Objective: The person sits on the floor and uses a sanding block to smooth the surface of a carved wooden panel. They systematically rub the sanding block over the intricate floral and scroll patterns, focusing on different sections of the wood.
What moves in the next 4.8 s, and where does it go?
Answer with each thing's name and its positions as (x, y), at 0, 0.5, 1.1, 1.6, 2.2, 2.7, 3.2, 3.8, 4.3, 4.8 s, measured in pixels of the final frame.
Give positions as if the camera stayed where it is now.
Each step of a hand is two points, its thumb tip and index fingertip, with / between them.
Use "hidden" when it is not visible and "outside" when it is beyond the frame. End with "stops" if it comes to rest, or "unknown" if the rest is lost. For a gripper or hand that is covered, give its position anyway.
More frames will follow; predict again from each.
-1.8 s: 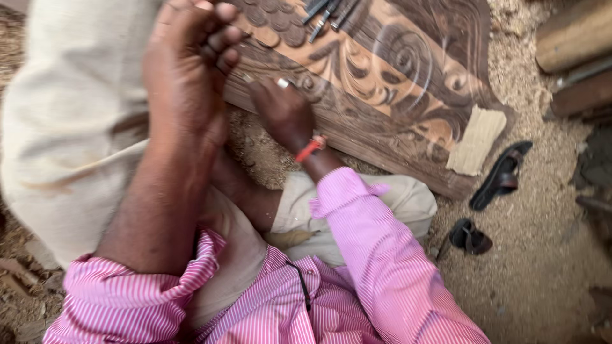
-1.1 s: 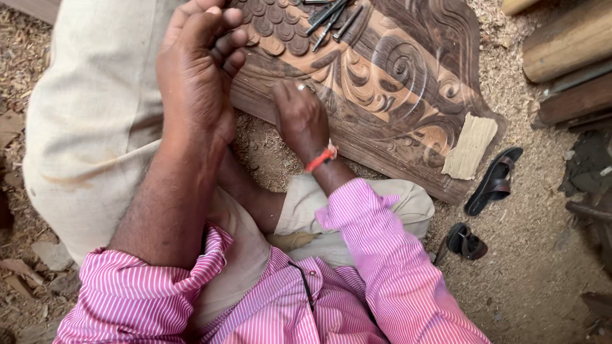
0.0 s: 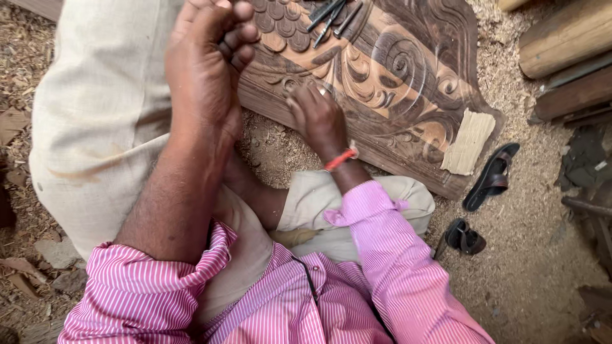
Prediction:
small cream sanding block: hidden hidden hidden (466, 134) (457, 105) stops
beige cloth rag: (468, 142) (468, 142) (468, 142) (468, 142) (472, 159) outside (605, 206) (327, 95) (309, 34) (326, 119)
left hand: (219, 3)/(225, 1) (226, 4)/outside (246, 7)/outside (260, 20)/(261, 9) (269, 31)/(273, 23) (266, 28)/(271, 21) (268, 23)/(268, 16) (247, 7)/outside (220, 2)/outside outside
right hand: (292, 105)/(298, 104) (285, 92)/(288, 78) (286, 99)/(293, 90) (472, 129)/(477, 121) (459, 178)/(469, 179) (572, 243)/(586, 248) (560, 220)/(579, 221) (380, 117)/(381, 113) (341, 95)/(338, 82) (358, 125)/(367, 109)

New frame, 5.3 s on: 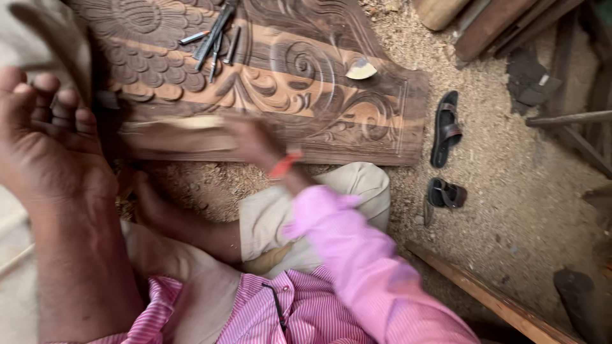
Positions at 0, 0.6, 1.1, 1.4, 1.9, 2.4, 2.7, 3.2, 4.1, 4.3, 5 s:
beige cloth rag: (177, 134) (263, 157) (300, 164) (278, 169) (283, 164) (286, 173) (295, 149) (205, 126) (339, 132) (372, 118) (237, 112)
left hand: (23, 93)/(22, 67) (141, 96)/(143, 83) (280, 167)/(277, 141) (270, 159)/(270, 132) (270, 158)/(259, 149) (277, 164)/(277, 155) (278, 158)/(276, 151) (85, 76)/(75, 57) (111, 77)/(106, 63) (133, 83)/(128, 72) (169, 86)/(166, 75)
right hand: (233, 131)/(224, 120) (302, 153)/(289, 145) (321, 147)/(313, 134) (287, 196)/(292, 143) (295, 160)/(289, 142) (303, 166)/(300, 146) (293, 158)/(282, 143) (217, 124)/(201, 117) (345, 140)/(344, 142) (386, 126)/(378, 118) (241, 124)/(238, 117)

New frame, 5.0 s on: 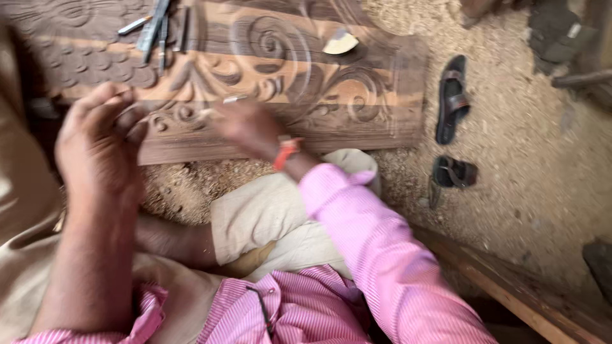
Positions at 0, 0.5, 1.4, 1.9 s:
beige cloth rag: (208, 115) (416, 92) (402, 94) (421, 86)
left hand: (113, 99)/(110, 87) (139, 94)/(137, 83) (255, 113)/(242, 73) (246, 115)/(233, 71)
right hand: (216, 126)/(212, 119) (415, 94)/(410, 89) (407, 86)/(404, 79) (336, 38)/(351, 24)

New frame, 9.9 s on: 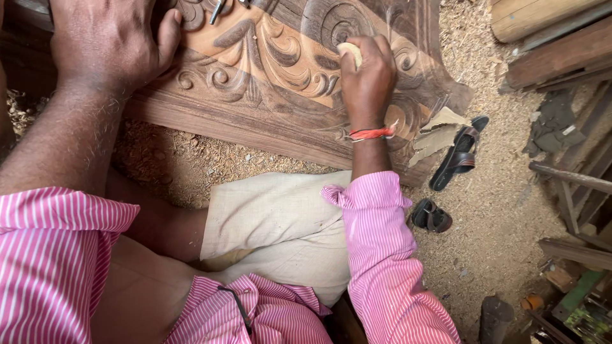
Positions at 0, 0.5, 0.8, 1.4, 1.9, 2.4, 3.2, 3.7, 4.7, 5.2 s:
small cream sanding block: (350, 54) (349, 50) (369, 26) (343, 41) (346, 11) (322, 21) (323, 76) (343, 117) (383, 73) (396, 50)
left hand: (161, 17)/outside (161, 22)/(130, 5) (156, 22)/outside (154, 20)/outside (160, 22)/outside (158, 20)/outside (158, 12)/outside (170, 3)/outside outside outside
right hand: (346, 51)/(349, 40) (346, 57)/(350, 49) (363, 28)/(367, 21) (346, 22)/(345, 16) (341, 5)/(346, 3) (313, 19)/(321, 12) (328, 77)/(333, 66) (346, 116)/(350, 109) (381, 71)/(393, 60) (395, 52)/(405, 36)

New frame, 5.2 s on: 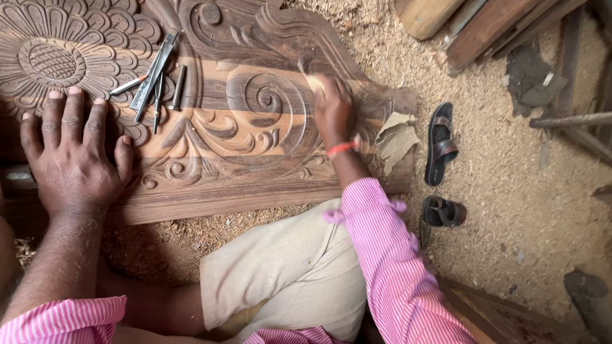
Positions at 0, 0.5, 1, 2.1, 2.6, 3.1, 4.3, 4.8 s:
small cream sanding block: (315, 84) (307, 80) (274, 83) (279, 77) (271, 81) (273, 82) (403, 157) (391, 167)
beige cloth rag: (396, 140) (396, 140) (396, 140) (396, 140) (396, 140) (396, 140) (428, 145) (411, 133)
right hand: (316, 86)/(315, 72) (310, 86)/(308, 71) (278, 86)/(275, 75) (285, 85)/(282, 73) (284, 87)/(286, 74) (283, 89)/(284, 74) (397, 155)/(412, 147) (388, 170)/(396, 162)

